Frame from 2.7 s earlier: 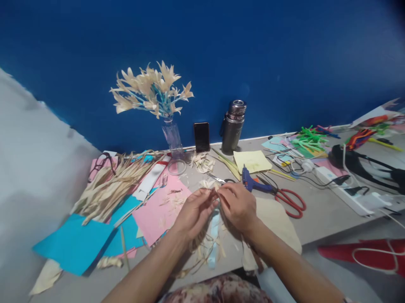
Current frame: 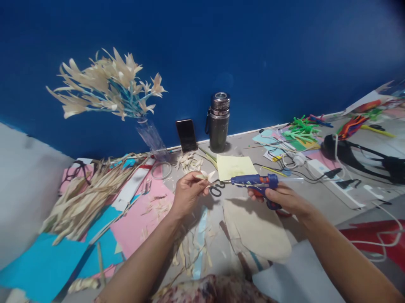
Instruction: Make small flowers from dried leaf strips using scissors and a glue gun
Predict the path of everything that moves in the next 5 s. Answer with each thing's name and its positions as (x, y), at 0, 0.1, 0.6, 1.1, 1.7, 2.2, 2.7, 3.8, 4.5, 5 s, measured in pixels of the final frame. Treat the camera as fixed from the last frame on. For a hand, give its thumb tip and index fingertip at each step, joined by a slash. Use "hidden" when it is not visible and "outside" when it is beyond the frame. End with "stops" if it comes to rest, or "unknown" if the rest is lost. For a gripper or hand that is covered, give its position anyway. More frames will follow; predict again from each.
small dried leaf flower: (209, 178) (213, 179) (215, 181) (214, 182) (197, 175) (202, 185) (195, 190) stops
blue glue gun: (256, 182) (254, 182) (250, 183) (246, 181) (242, 179) (240, 199) stops
left hand: (211, 181)/(204, 181) (213, 182)/(206, 183) (214, 184)/(207, 185) (213, 184)/(208, 185) (202, 181)/(196, 181) (204, 191)/(199, 190) (197, 196)/(193, 197) (199, 200)/(198, 197) (197, 198)/(196, 197) (200, 196)/(197, 195)

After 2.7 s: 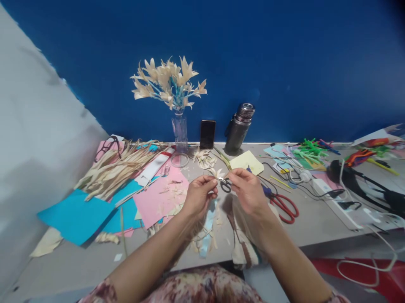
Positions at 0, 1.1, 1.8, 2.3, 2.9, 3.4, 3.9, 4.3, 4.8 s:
small dried leaf flower: (219, 175) (219, 179) (219, 176) (218, 179) (216, 178) (217, 179) (216, 177) (214, 183) (215, 184)
left hand: (220, 180)/(214, 182) (222, 183)/(219, 183) (220, 182)/(216, 183) (220, 182)/(216, 182) (219, 182)/(217, 182) (220, 183)/(218, 184) (216, 181)/(214, 183) (213, 184)/(211, 186) (212, 188)/(211, 187)
right hand: (229, 175)/(230, 177) (223, 175)/(224, 177) (224, 171)/(227, 176) (221, 173)/(224, 176) (219, 175)/(221, 177) (221, 177)/(222, 179) (221, 181)/(222, 181) (215, 188)/(216, 185) (219, 188)/(219, 188)

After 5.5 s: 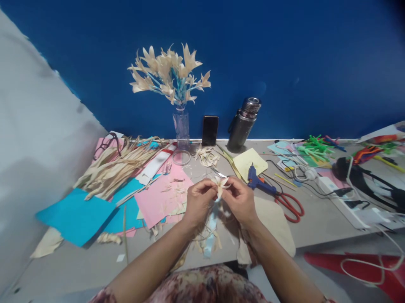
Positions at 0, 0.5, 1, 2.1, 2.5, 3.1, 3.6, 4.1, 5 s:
small dried leaf flower: (220, 185) (221, 185) (216, 183) (218, 183) (207, 171) (198, 175) (199, 176) (200, 178) (201, 180)
left hand: (219, 189)/(218, 190) (220, 189)/(218, 190) (219, 186)/(214, 191) (220, 186)/(216, 193) (207, 177)/(204, 182) (201, 180)/(197, 183) (202, 181)/(201, 181) (203, 183)/(201, 181) (204, 185)/(202, 186)
right hand: (220, 189)/(220, 189) (221, 188)/(221, 186) (218, 188)/(219, 191) (219, 189)/(221, 191) (211, 189)/(212, 193) (202, 184)/(203, 185) (203, 184)/(204, 183) (204, 184)/(205, 184) (206, 183)/(206, 186)

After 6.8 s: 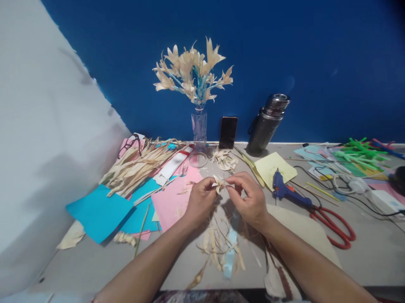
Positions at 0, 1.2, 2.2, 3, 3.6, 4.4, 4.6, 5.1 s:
small dried leaf flower: (220, 183) (223, 189) (223, 192) (220, 185) (220, 187) (218, 186) stops
left hand: (220, 189)/(224, 187) (225, 194)/(225, 196) (217, 191)/(222, 192) (227, 191)/(223, 191) (225, 192)/(222, 191) (222, 191)/(217, 190) (220, 188)/(215, 187) (222, 191)/(217, 192)
right hand: (230, 186)/(225, 183) (232, 191)/(227, 189) (232, 184)/(227, 184) (228, 186)/(225, 185) (226, 189)/(225, 188) (226, 191)/(220, 188) (226, 190)/(218, 185) (220, 192)/(220, 193)

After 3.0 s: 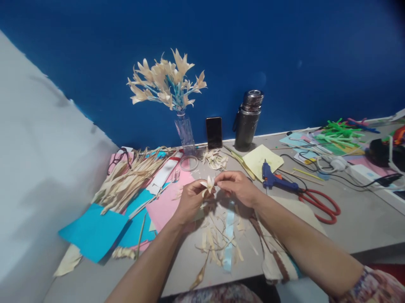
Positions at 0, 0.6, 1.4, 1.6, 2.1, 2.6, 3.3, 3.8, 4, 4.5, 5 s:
left hand: (216, 190)/(213, 191) (215, 191)/(212, 190) (212, 190)/(207, 190) (210, 187)/(205, 188) (212, 190)/(207, 192) (215, 188)/(213, 190) (213, 189)/(211, 192) stops
right hand: (217, 184)/(214, 184) (215, 188)/(215, 187) (215, 190)/(210, 188) (216, 189)/(209, 186) (211, 192)/(211, 193) (210, 191)/(214, 193) (212, 188)/(215, 193) (211, 187)/(215, 194) (212, 186)/(214, 194) (211, 189)/(217, 192) (215, 188)/(215, 190)

